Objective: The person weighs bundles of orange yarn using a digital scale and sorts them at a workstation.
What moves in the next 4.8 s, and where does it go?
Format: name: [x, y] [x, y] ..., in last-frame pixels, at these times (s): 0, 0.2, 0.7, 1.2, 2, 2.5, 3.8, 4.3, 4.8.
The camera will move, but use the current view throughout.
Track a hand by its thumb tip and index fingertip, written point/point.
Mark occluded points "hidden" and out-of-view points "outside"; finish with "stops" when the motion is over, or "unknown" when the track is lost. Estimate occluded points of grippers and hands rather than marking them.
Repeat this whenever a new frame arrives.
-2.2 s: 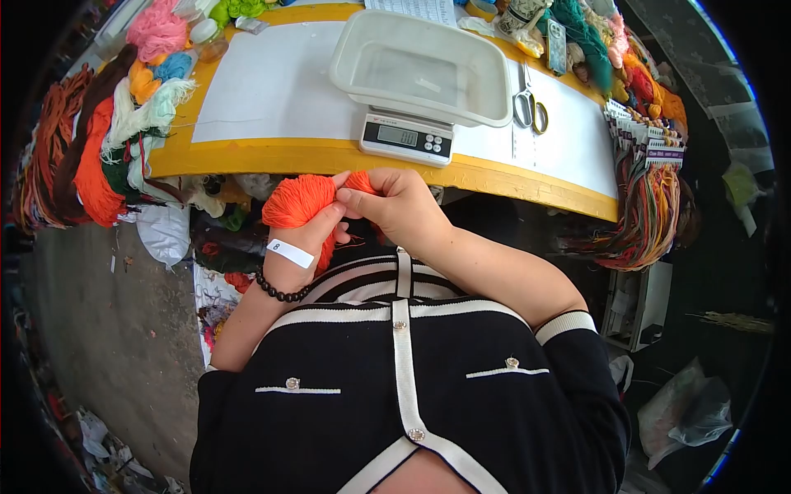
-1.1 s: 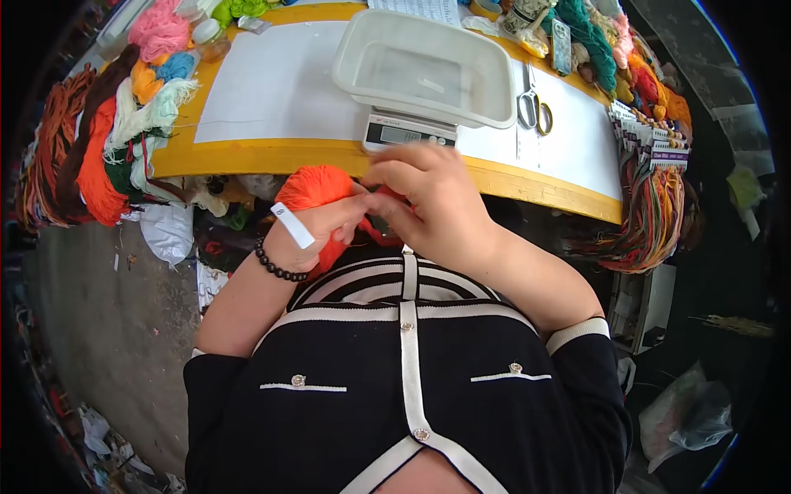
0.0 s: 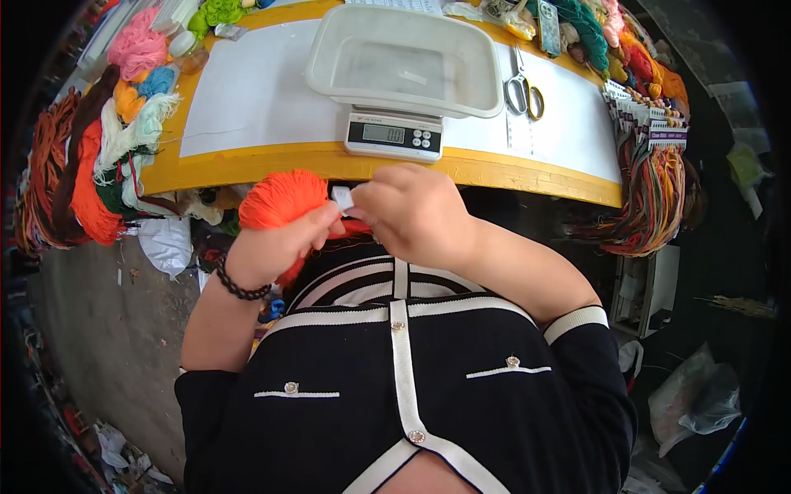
large orange yarn hank: [283, 203] [281, 200] [307, 199] [296, 193] [301, 206] [256, 216] [252, 202] [216, 238] [204, 253]
small orange yarn bundle: [353, 225] [338, 217] [358, 225] [356, 216] [389, 207] [474, 243] [421, 235] stops
small orange yarn bundle: hidden hidden hidden hidden hidden hidden hidden [334, 186] [493, 219]
white number sticker: [342, 198] [344, 224] [347, 189] [356, 185] [366, 206] [551, 265] hidden hidden hidden
left hand: [330, 212]/[331, 225] [322, 202]/[327, 209] [333, 195]/[339, 202] [343, 188]/[344, 195] [348, 211]/[348, 209] [287, 227]/[303, 208] [271, 182]/[281, 170] [158, 220]/[169, 226] [94, 268]/[98, 273]
right hand: [370, 211]/[355, 196] [366, 216]/[349, 191] [358, 198]/[364, 194] [358, 200]/[359, 200] [405, 190]/[401, 192] [635, 259]/[632, 259] [297, 180]/[293, 188] [370, 180]/[376, 191] [646, 205]/[640, 206]

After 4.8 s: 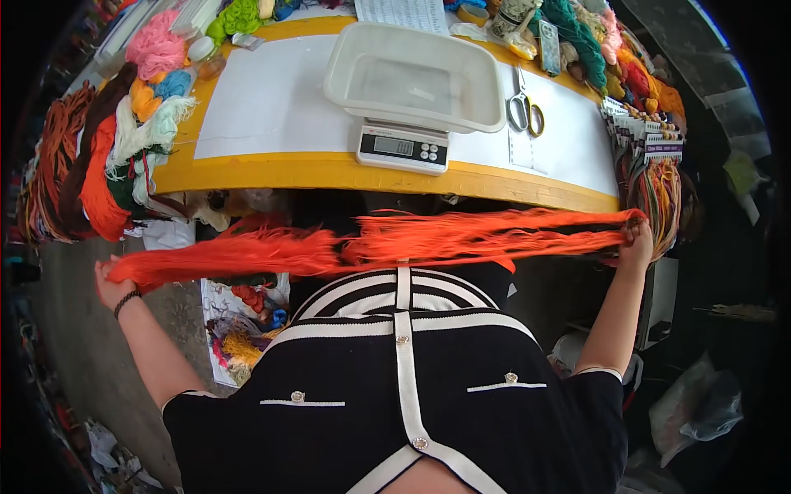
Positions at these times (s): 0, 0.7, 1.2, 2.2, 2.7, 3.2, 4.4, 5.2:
large orange yarn hank: [210, 257] [235, 243] [246, 230] [310, 210] [309, 210] [292, 212] [277, 243] [304, 238]
small orange yarn bundle: [494, 232] [514, 60] [413, 75] [405, 90] stops
left hand: [98, 261]/[103, 267] [191, 210]/[198, 213] [225, 203]/[242, 195] [347, 212]/[351, 185] [337, 205]/[349, 186] [319, 201]/[330, 183] [284, 225]/[293, 226] [330, 233]/[338, 239]

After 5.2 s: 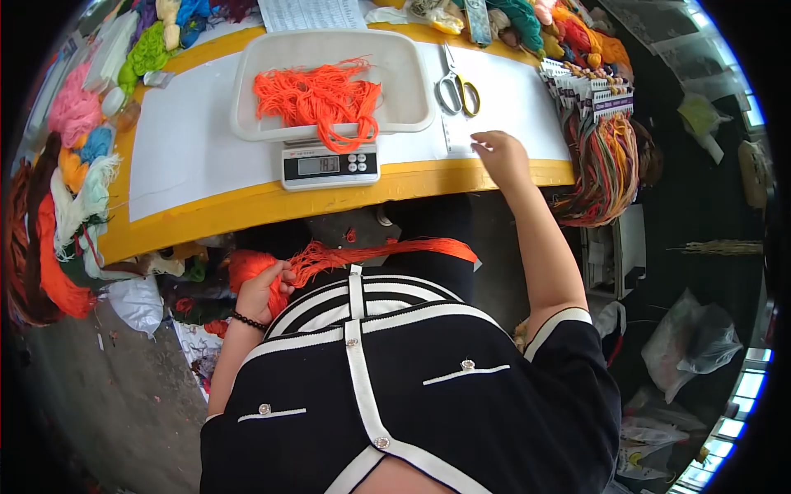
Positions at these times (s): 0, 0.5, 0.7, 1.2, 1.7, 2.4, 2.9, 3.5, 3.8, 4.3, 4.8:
large orange yarn hank: [253, 274] [256, 275] [255, 275] [251, 276] [222, 284] [234, 279] [195, 308] [243, 273] [233, 267] [233, 264] [233, 274]
small orange yarn bundle: [321, 99] [321, 99] [321, 99] [311, 94] [578, 175] [285, 237] [351, 203] [309, 268] [291, 243] [304, 257] [323, 234]
white number sticker: hidden [450, 144] [452, 141] [330, 101] [293, 151] [250, 223] [375, 125] [273, 204] [296, 249] [293, 239] [290, 234]
left hand: [277, 263]/[286, 267] [276, 264]/[285, 266] [275, 264]/[284, 266] [268, 266]/[276, 267] [224, 259]/[235, 254] [263, 277]/[265, 239] [170, 316]/[164, 285] [292, 267]/[300, 283] [270, 241]/[283, 256] [274, 246]/[280, 250] [281, 248]/[285, 247]
right hand: [475, 146]/[475, 139] [458, 147]/[458, 144] [460, 147]/[459, 146] [348, 143]/[330, 103] unknown

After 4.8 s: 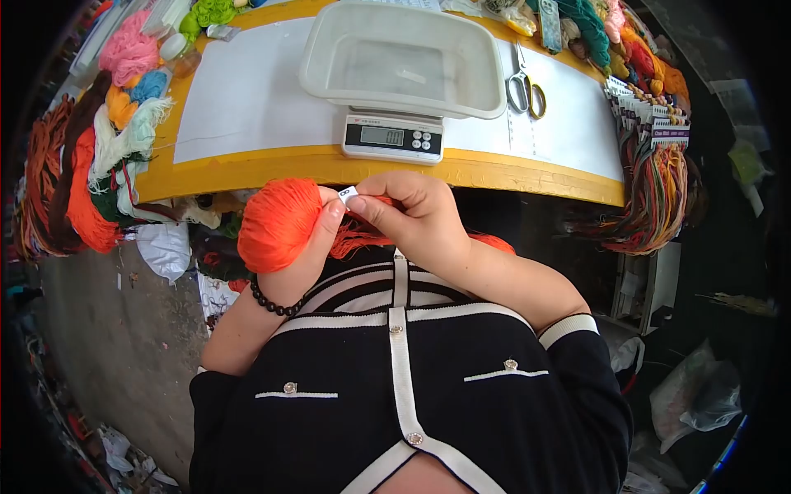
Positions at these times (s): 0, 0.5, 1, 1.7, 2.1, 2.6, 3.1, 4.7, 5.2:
large orange yarn hank: [279, 224] [287, 223] [295, 212] [284, 220] [244, 226] [266, 233] [257, 220] [203, 261] [223, 254]
small orange yarn bundle: [377, 204] [363, 211] [366, 207] [463, 215] [470, 242] [435, 241] stops
small orange yarn bundle: hidden hidden hidden hidden hidden hidden hidden [566, 201] [503, 128]
white number sticker: [347, 194] [355, 188] [355, 200] [372, 219] [500, 254] hidden hidden hidden hidden
left hand: [336, 206]/[341, 206] [345, 202]/[347, 198] [339, 200]/[344, 211] [311, 212]/[325, 214] [220, 200]/[233, 175] [257, 210]/[286, 179] [256, 199]/[267, 184] [158, 232]/[172, 212] unknown
right hand: [355, 210]/[356, 201] [361, 198]/[360, 196] [366, 202]/[370, 198] [565, 191]/[557, 185] [586, 259]/[593, 261] [288, 213]/[285, 215] [294, 196]/[289, 203] [637, 162]/[624, 163] unknown

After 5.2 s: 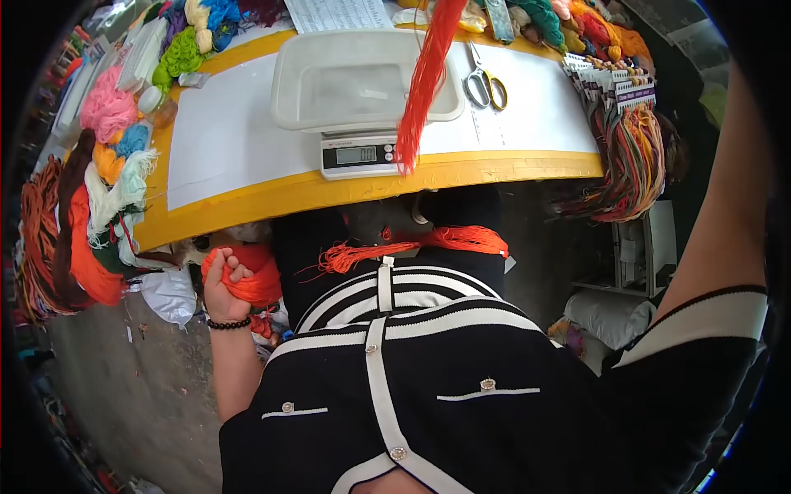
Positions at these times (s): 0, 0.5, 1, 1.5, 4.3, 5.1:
large orange yarn hank: [227, 289] [249, 276] [264, 262] [288, 241] hidden [285, 237]
small orange yarn bundle: [456, 125] [366, 78] [360, 95] stops

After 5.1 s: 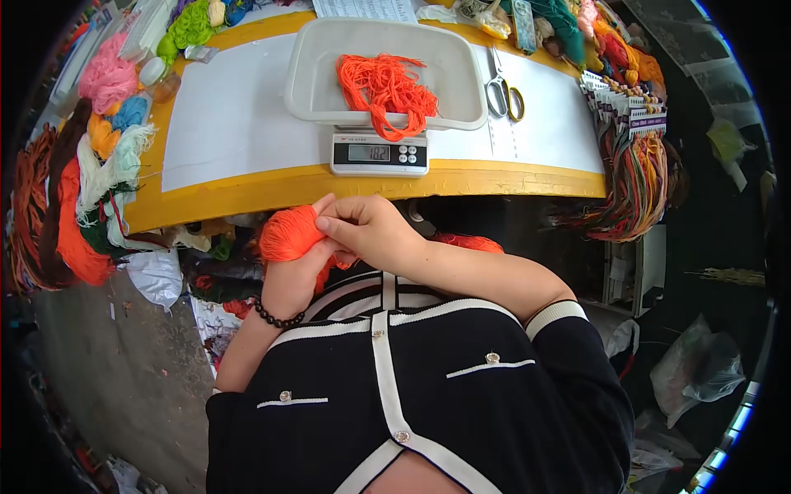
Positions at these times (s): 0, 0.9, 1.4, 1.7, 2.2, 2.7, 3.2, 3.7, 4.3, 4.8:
large orange yarn hank: [290, 236] [285, 241] [267, 244] [276, 256] [282, 255] [285, 253] [224, 292] [323, 240] [353, 219] [359, 212]
small orange yarn bundle: [386, 90] [375, 87] [596, 237] [396, 248] [334, 228] [341, 226] [479, 209] [388, 258] [461, 218] [463, 218]
left hand: [327, 237]/[323, 199] [311, 234]/[321, 208] [291, 227]/[303, 208] [308, 253]/[317, 219] [316, 252]/[322, 215] [316, 245]/[325, 219] [171, 274]/[183, 233] [377, 236]/[381, 261] [389, 218]/[389, 220] [398, 210]/[396, 214]
right hand: [322, 227]/[327, 239] [396, 133]/[402, 120] [702, 241]/[682, 197] [356, 220]/[355, 229] [326, 241]/[329, 256] [338, 236]/[329, 241] [533, 181]/[526, 168] [404, 256]/[403, 243] [522, 156]/[519, 150] [520, 153]/[520, 151]

